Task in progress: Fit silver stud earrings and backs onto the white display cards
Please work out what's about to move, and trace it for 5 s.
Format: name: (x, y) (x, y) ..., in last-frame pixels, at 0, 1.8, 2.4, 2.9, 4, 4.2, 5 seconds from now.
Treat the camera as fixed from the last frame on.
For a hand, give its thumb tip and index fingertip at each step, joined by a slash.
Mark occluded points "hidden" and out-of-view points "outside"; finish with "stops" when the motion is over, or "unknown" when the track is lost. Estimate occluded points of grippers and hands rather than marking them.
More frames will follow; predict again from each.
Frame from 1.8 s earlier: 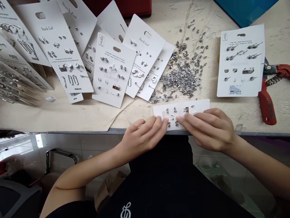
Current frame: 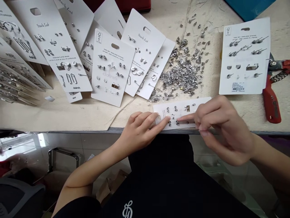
left hand: (155, 125)/(167, 119) (156, 124)/(165, 120) (157, 125)/(167, 119) (156, 124)/(169, 118) (155, 124)/(169, 118) (156, 125)/(168, 119) (152, 122)/(162, 115)

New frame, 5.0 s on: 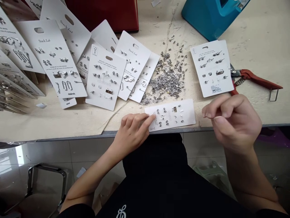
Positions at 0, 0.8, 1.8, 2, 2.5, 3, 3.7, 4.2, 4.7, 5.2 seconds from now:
white earring display card: (170, 115) (161, 117) (158, 115) stops
left hand: (144, 124)/(153, 116) (144, 123)/(152, 115) (153, 127)/(157, 129) (169, 128)/(173, 134) (166, 132)/(173, 136) (171, 130)/(169, 134) (168, 128)/(165, 136) (168, 126)/(163, 135) (164, 129)/(162, 140) unknown
right hand: (208, 114)/(222, 120) (191, 132)/(197, 124) (172, 134)/(178, 133) (171, 129)/(173, 131) (169, 134)/(168, 133) (165, 130)/(168, 129) (165, 134)/(159, 137) (165, 135)/(157, 137) (164, 136)/(156, 138) (170, 133)/(167, 133)

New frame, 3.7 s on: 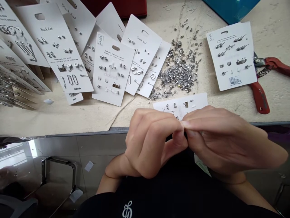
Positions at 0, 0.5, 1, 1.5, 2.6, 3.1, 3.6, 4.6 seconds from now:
left hand: (186, 124)/(184, 132) (186, 122)/(181, 132) (181, 125)/(179, 137) unknown
right hand: (182, 130)/(177, 133) (182, 131)/(172, 133) (181, 133)/(172, 134) (188, 129)/(188, 129) (187, 128)/(194, 127) (181, 130)/(186, 127) (199, 129)/(205, 127) (207, 130)/(215, 124)

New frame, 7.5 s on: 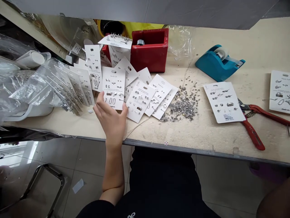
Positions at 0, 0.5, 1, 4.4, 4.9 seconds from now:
white Stack Lab earring card: (113, 88) (156, 89) (173, 99) (190, 122) (191, 121)
left hand: (125, 106)/(106, 91) (155, 115)/(144, 104) (177, 124)/(164, 110) (181, 130)/(187, 139) (182, 131)/(187, 138)

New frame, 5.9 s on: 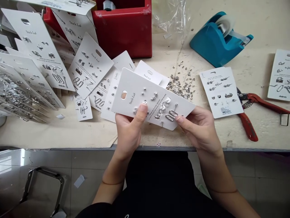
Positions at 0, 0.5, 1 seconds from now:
left hand: (147, 104)/(136, 85) (154, 106)/(148, 99) (153, 108)/(144, 98)
right hand: (173, 120)/(174, 110) (173, 114)/(180, 106) (177, 113)/(181, 101)

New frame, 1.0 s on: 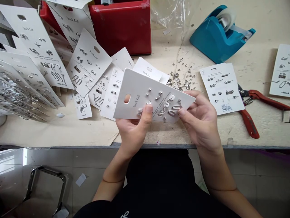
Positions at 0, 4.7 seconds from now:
white Stack Lab earring card: (152, 99) (224, 70)
right hand: (177, 110)/(180, 98) (185, 114)/(187, 118)

